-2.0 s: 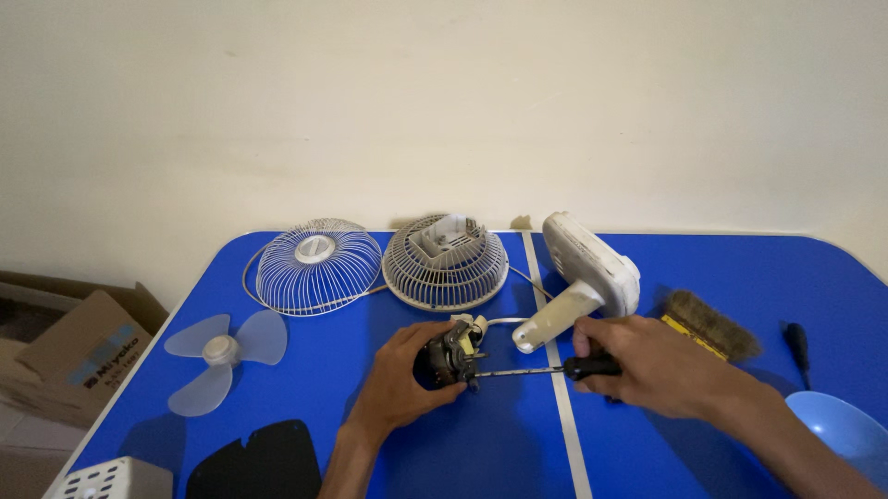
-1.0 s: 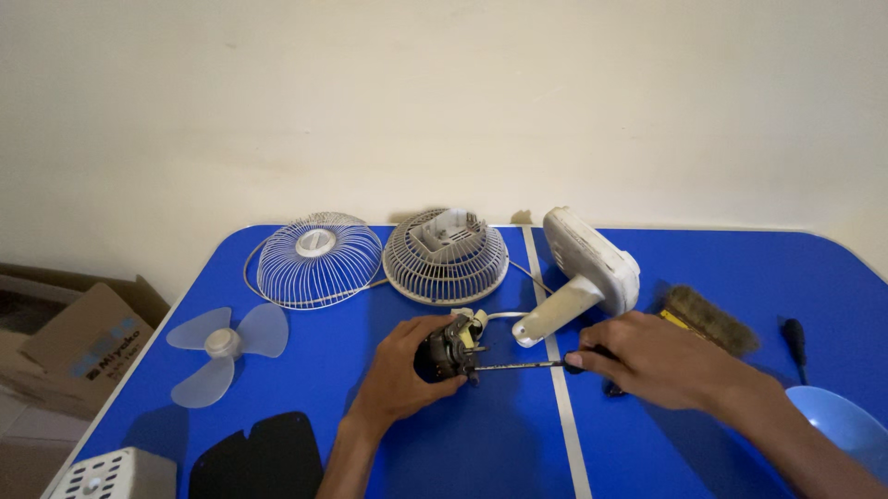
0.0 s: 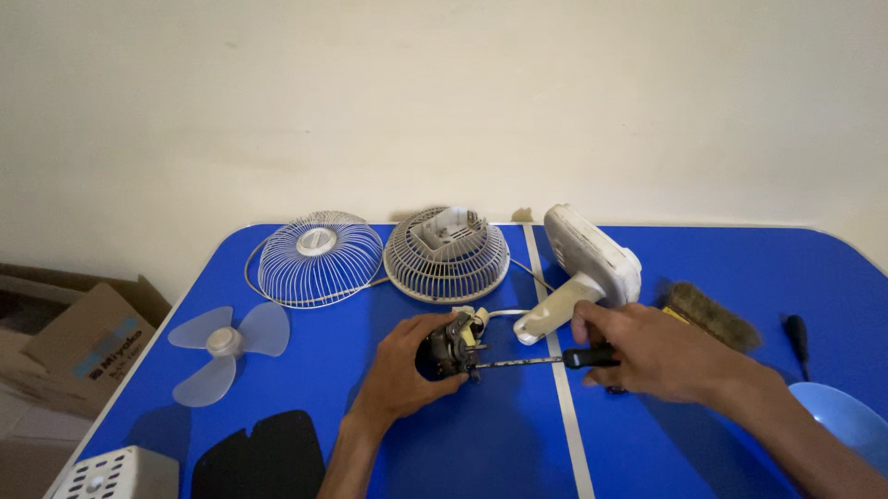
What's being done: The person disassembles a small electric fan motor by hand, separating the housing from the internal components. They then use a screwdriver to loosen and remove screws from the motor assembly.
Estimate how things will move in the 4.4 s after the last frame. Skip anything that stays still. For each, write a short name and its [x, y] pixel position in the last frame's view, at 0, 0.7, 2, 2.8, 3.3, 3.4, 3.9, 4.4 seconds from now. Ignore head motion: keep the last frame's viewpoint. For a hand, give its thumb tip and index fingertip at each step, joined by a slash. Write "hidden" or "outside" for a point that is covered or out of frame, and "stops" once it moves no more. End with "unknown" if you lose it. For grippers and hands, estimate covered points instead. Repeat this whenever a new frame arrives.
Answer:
right hand: [578, 381]/[586, 348] [578, 375]/[585, 351] [572, 371]/[583, 358] [577, 363]/[586, 341] stops

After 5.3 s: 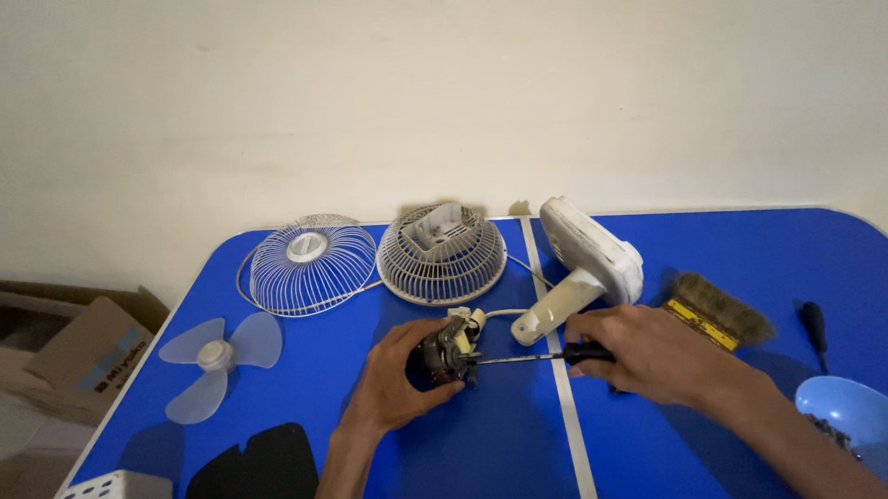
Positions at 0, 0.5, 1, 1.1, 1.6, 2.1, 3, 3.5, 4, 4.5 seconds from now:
black-handled screwdriver: [558, 356] [555, 332] [549, 333] [550, 333] [543, 329] [543, 328] [539, 331] [538, 331] [538, 333] [540, 339]
right hand: [577, 379]/[581, 352] [568, 359]/[567, 318] [557, 356]/[561, 319] [561, 356]/[565, 322] [566, 351]/[567, 320] [555, 348]/[564, 323] [562, 347]/[578, 323] [557, 349]/[577, 327] [557, 351]/[572, 329] [557, 359]/[567, 325]

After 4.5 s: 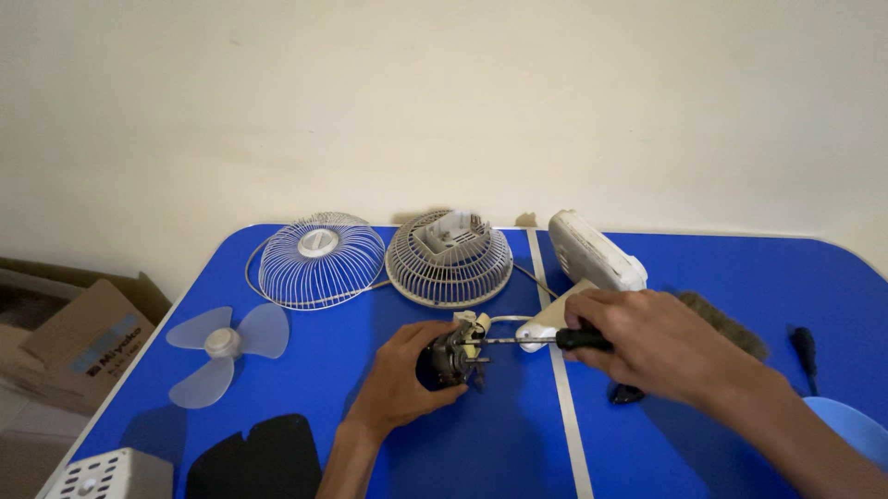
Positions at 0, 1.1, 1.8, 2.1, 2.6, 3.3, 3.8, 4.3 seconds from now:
right hand: [569, 361]/[579, 328] [570, 347]/[582, 325] [569, 346]/[580, 322] [569, 347]/[581, 324] [570, 348]/[579, 322] [573, 351]/[584, 312] [577, 344]/[588, 321] [575, 338]/[581, 320]

